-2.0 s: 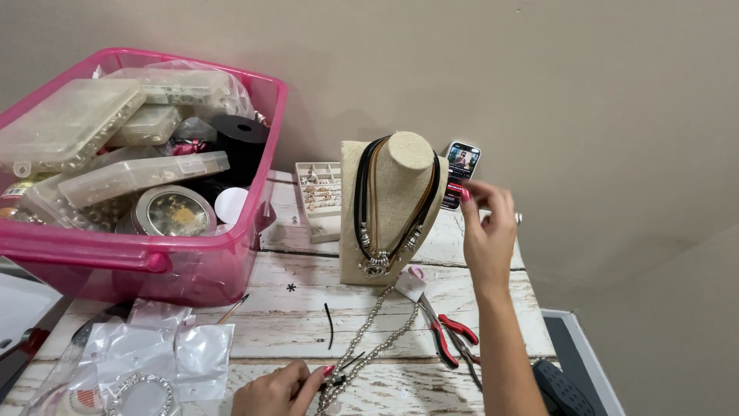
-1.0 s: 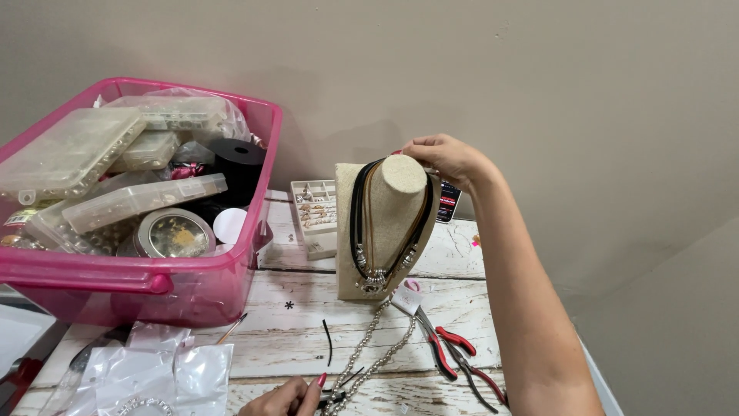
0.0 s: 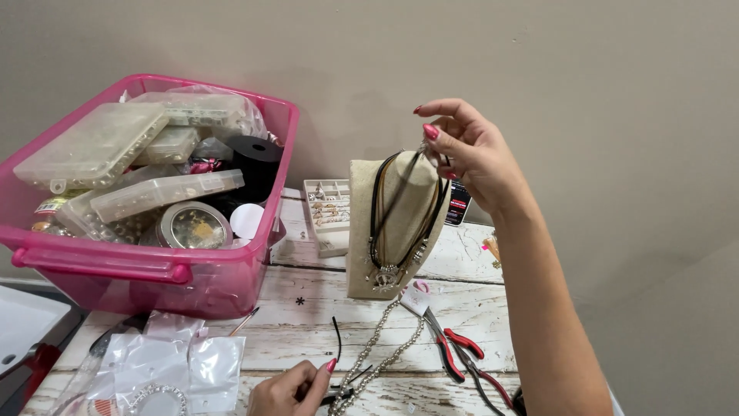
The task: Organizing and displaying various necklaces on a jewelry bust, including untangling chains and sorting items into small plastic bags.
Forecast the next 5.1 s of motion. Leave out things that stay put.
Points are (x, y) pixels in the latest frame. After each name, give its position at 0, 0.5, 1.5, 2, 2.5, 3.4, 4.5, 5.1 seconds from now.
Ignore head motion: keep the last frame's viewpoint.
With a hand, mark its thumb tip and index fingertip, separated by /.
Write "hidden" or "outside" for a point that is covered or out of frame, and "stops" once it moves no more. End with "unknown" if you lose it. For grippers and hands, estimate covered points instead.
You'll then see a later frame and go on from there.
black double-cord necklace with crescent pendant: (405, 222) (412, 283) (387, 364) stops
brown cord necklace with charms: (404, 223) (404, 223) (404, 223) (403, 218) (411, 213) (415, 323) (390, 338) (390, 338)
black cord necklace with silver beads: (401, 229) (401, 229) (401, 229) (401, 229) (401, 229) (401, 229) (401, 229) (410, 206)
left hand: (329, 366)/(310, 399) (398, 353)/(371, 308) (331, 354)/(329, 350) (326, 354)/(328, 351) (327, 354)/(327, 350) (399, 396)/(401, 385) (354, 366)/(357, 359) (352, 363)/(355, 357)
right hand: (426, 132)/(421, 115) (462, 225)/(458, 213) (447, 162)/(436, 156) (429, 155)/(434, 158) (456, 122)/(439, 129) (454, 251)/(444, 241) (447, 155)/(438, 154) (442, 131)/(434, 143)

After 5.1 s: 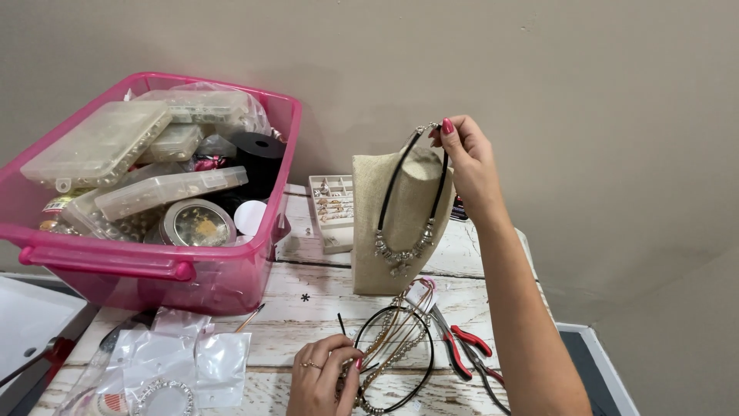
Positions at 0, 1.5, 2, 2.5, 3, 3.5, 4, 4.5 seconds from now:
black cord necklace with silver beads: (411, 201) (393, 336) (389, 339) (392, 339) (400, 338) (423, 227) (400, 217) (399, 217)
left hand: (356, 360)/(359, 355) (354, 366)/(353, 358) (316, 367)/(315, 363) (329, 375)/(328, 373) (415, 303)/(413, 301) (407, 168)/(406, 153) (382, 161)/(386, 156) (373, 286)/(377, 275)
right hand: (446, 124)/(437, 136) (426, 273)/(426, 281) (436, 272)/(435, 276) (431, 279)/(433, 283) (442, 292)/(439, 296) (476, 188)/(486, 174) (447, 181)/(453, 174) (434, 282)/(435, 276)

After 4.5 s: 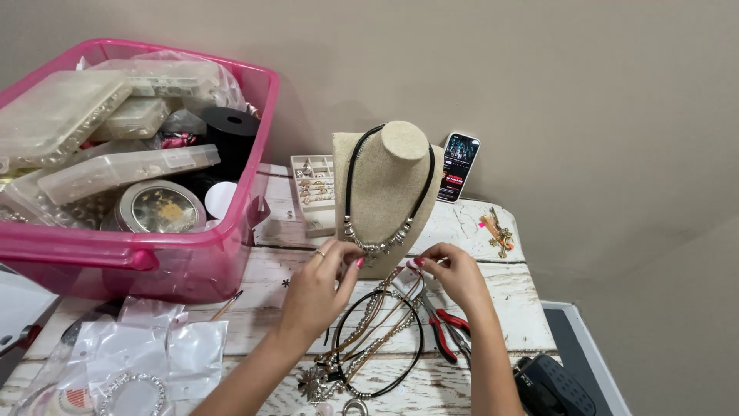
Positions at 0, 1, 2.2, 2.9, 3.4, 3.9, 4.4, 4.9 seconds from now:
brown cord necklace with charms: (364, 329) (378, 327) (390, 196) stops
left hand: (358, 268)/(362, 257) (407, 273)/(400, 275) (364, 160)/(353, 154) (363, 272)/(360, 266) (360, 288)/(364, 276) (386, 285)/(377, 274) (360, 286)/(364, 284) (359, 283)/(361, 280)
right hand: (422, 263)/(423, 258) (426, 254)/(417, 249) (430, 160)/(435, 149) (413, 249)/(419, 240) (382, 266)/(389, 259) (407, 243)/(420, 238) (400, 253)/(402, 261) (394, 259)/(400, 264)

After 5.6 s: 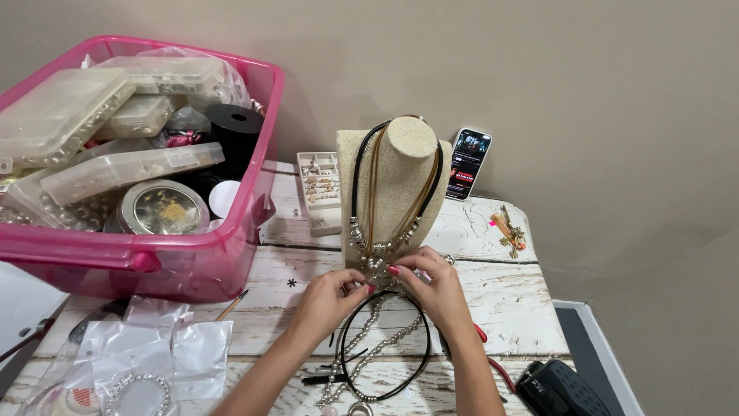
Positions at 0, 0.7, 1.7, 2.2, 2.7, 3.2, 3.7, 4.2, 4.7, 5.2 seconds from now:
black double-cord necklace with crescent pendant: (382, 352) (382, 352) (381, 353) (385, 328) (413, 194) (396, 194) (392, 201) stops
silver bead necklace with white tag: (374, 340) (374, 340) (374, 340) (374, 340) (374, 340) (374, 340) (374, 340) (371, 333) (383, 334) (428, 250)
left hand: (365, 299)/(363, 293) (353, 293)/(351, 287) (365, 308)/(355, 311) (362, 311)/(366, 282) (370, 143)/(362, 118) (355, 160)/(343, 147) (345, 250)/(343, 245) (372, 294)/(371, 287) (422, 289)/(400, 273) (464, 181)/(449, 189)
right hand: (390, 270)/(390, 267) (391, 279)/(390, 272) (410, 319)/(414, 314) (446, 315)/(448, 282) (483, 140)/(496, 130) (447, 144)/(461, 132) (442, 245)/(447, 234) (418, 283)/(419, 281) (428, 262)/(421, 243) (369, 328)/(359, 310)

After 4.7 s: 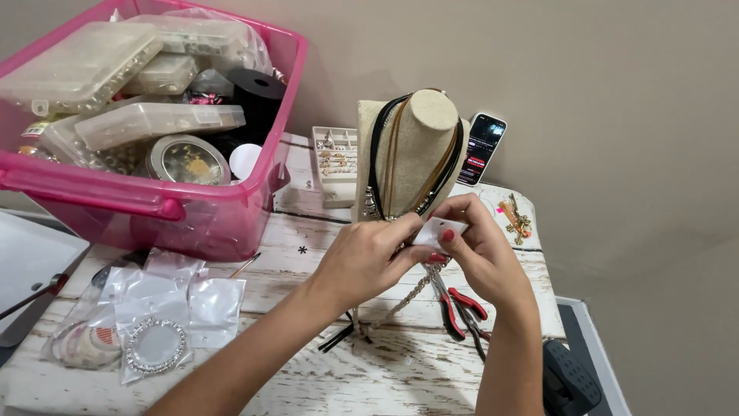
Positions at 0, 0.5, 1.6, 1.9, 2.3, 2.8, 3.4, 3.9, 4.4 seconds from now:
silver bead necklace with white tag: (398, 289) (448, 213) (423, 170) (416, 171) (415, 173) (415, 174) (414, 170) (413, 170) (422, 174)
left hand: (436, 253)/(416, 238) (491, 143)/(474, 153) (425, 75)/(414, 59) (380, 144)/(380, 135) (362, 210)/(359, 204) (373, 225)/(373, 229) (388, 257)/(388, 246) (386, 262)/(388, 259) (412, 277)/(411, 276)
right hand: (443, 229)/(436, 213) (379, 293)/(370, 276) (390, 252)/(385, 247) (383, 257)/(378, 255) (378, 257)/(373, 255) (385, 267)/(384, 260) (404, 246)/(400, 243) (399, 250)/(397, 243) (433, 211)/(413, 211)

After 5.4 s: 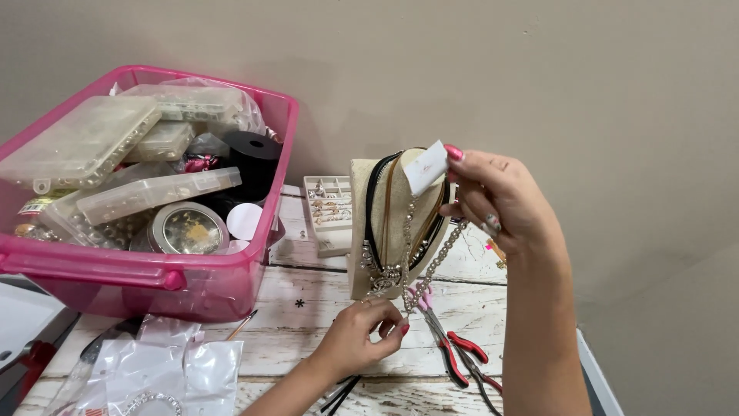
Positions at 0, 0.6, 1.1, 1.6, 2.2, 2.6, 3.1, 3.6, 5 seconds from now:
black double-cord necklace with crescent pendant: (396, 226) (396, 226) (396, 226) (396, 226) (396, 226) (407, 220) (405, 203) (405, 255) (381, 364)
silver bead necklace with white tag: (425, 243) (433, 301) (407, 343) (379, 362) stops
left hand: (398, 331)/(399, 332) (387, 345)/(381, 356) (408, 388)/(388, 338) (370, 371)/(368, 357) (373, 301)/(375, 294) (373, 300)/(374, 293) (372, 298)/(371, 291) (399, 328)/(376, 278) (363, 296)/(361, 292)
right hand: (453, 153)/(456, 181) (500, 283)/(490, 289) (435, 339)/(428, 351) (433, 319)/(429, 307) (439, 153)/(424, 168) (444, 162)/(438, 168) (448, 122)/(443, 132) (448, 230)/(444, 213) (443, 161)/(435, 159)

